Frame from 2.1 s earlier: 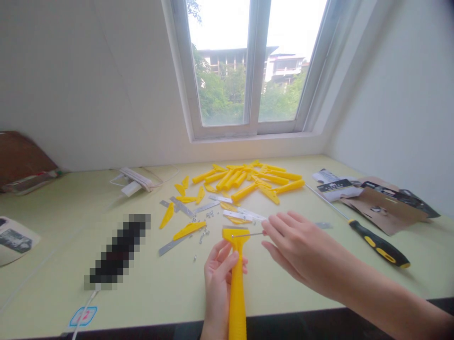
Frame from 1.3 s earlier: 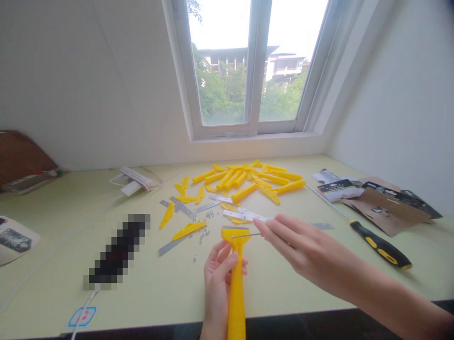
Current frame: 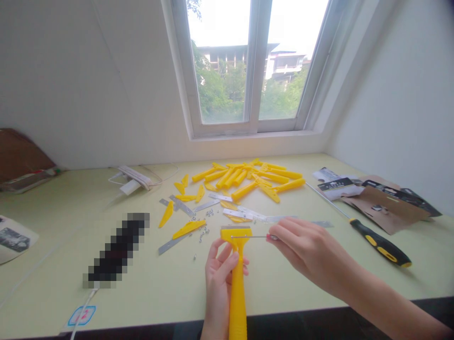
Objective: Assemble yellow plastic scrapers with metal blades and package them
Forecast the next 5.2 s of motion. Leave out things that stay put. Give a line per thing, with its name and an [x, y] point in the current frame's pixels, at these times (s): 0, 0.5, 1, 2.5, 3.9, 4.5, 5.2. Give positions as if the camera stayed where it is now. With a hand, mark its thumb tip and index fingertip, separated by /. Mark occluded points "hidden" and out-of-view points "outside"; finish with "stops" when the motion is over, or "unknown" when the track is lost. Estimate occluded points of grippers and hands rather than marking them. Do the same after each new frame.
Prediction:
small clear screwdriver with red collar: [271, 237] [271, 238] [268, 238] [276, 241] [278, 244] [275, 236] [283, 217]
right hand: [274, 237]/[280, 247] [271, 240]/[277, 248] [267, 237]/[282, 249] [270, 242]/[283, 247] [276, 243]/[287, 256] [275, 232]/[282, 248] [282, 218]/[284, 222]

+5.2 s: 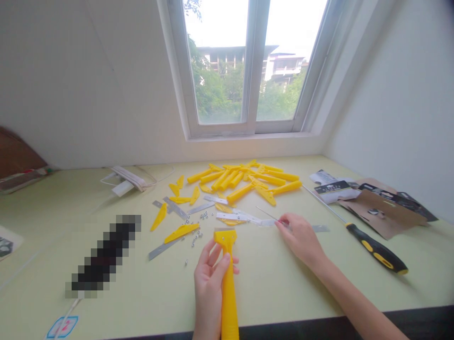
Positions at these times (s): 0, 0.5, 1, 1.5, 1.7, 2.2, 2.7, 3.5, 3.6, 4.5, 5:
yellow scraper with metal blade: [228, 280] [233, 276] [231, 244] [234, 245] [230, 253] [225, 271] [229, 277] [236, 277] [236, 277] [234, 281] [230, 275]
left hand: [229, 251]/[217, 240] [232, 251]/[223, 237] [229, 250]/[235, 231] [229, 253]/[235, 234] [229, 254]/[231, 233] [222, 244]/[216, 235] [228, 248]/[226, 245] [228, 250]/[228, 242] [227, 250]/[227, 239] [221, 248]/[230, 247] [216, 246]/[222, 238]
right hand: [278, 222]/[280, 226] [246, 240]/[236, 233] [243, 242]/[240, 234] [246, 245]/[243, 236] [247, 247]/[243, 239] [257, 244]/[257, 244] [254, 237]/[249, 228] [256, 239]/[253, 236] [255, 240]/[252, 237] [252, 243]/[251, 241] [242, 249]/[234, 240]

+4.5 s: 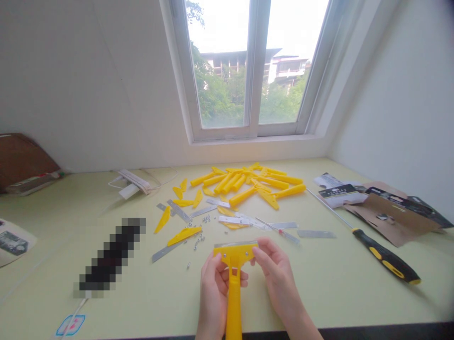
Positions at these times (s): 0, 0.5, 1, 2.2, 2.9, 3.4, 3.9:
yellow scraper with metal blade: [235, 285] [231, 279] [243, 269] [260, 268] [272, 283] [273, 290] [259, 272]
left hand: [223, 252]/[232, 250] [217, 249]/[224, 242] [210, 238]/[218, 237] [231, 237]/[235, 247] [242, 254]/[248, 265] [242, 258]/[247, 266] [234, 253]/[249, 257]
right hand: [254, 247]/[253, 245] [243, 253]/[236, 243] [236, 281]/[229, 273] [255, 281]/[246, 267] [266, 295]/[255, 287] [264, 301]/[257, 285] [251, 281]/[246, 285]

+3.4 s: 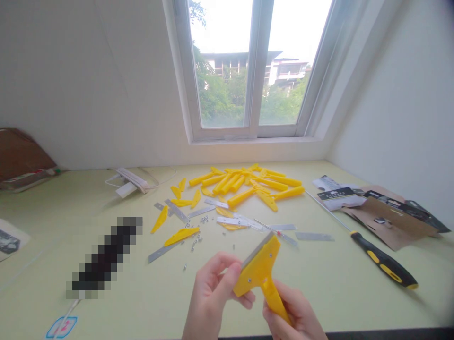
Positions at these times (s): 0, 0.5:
yellow scraper with metal blade: [271, 294] [256, 274]
left hand: [240, 260]/[245, 269] [232, 255]/[247, 260]
right hand: [262, 305]/[255, 288] [249, 284]/[243, 288]

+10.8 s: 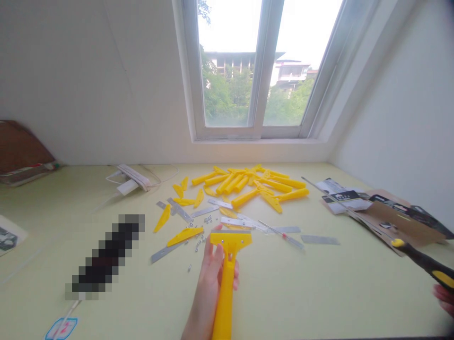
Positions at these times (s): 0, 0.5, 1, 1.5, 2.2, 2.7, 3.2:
yellow scraper with metal blade: [228, 278] [228, 277] [232, 279] [232, 276] [242, 275] [243, 276] [266, 272]
left hand: [220, 241]/[216, 226] [220, 241]/[213, 226] [225, 244]/[236, 247] [225, 244]/[212, 226] [231, 250]/[219, 230] [231, 252]/[224, 235] [231, 249]/[227, 233]

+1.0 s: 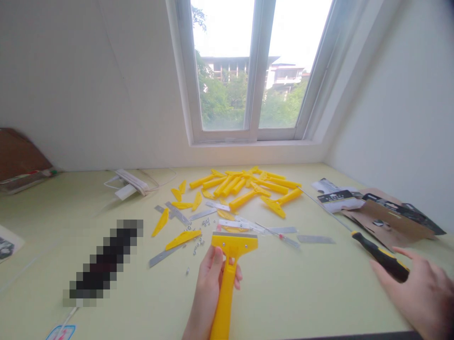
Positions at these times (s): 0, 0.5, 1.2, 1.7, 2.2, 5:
yellow scraper with metal blade: [228, 280] [228, 277] [239, 275] [239, 276] [262, 272] [244, 232]
brown cardboard packaging card: [389, 224] [389, 224] [389, 224] [389, 224] [389, 224] [321, 223]
left hand: [221, 245]/[233, 249] [222, 245]/[209, 229] [227, 251]/[216, 232] [228, 253]/[221, 237] [228, 251]/[224, 235] [238, 215]/[248, 216]

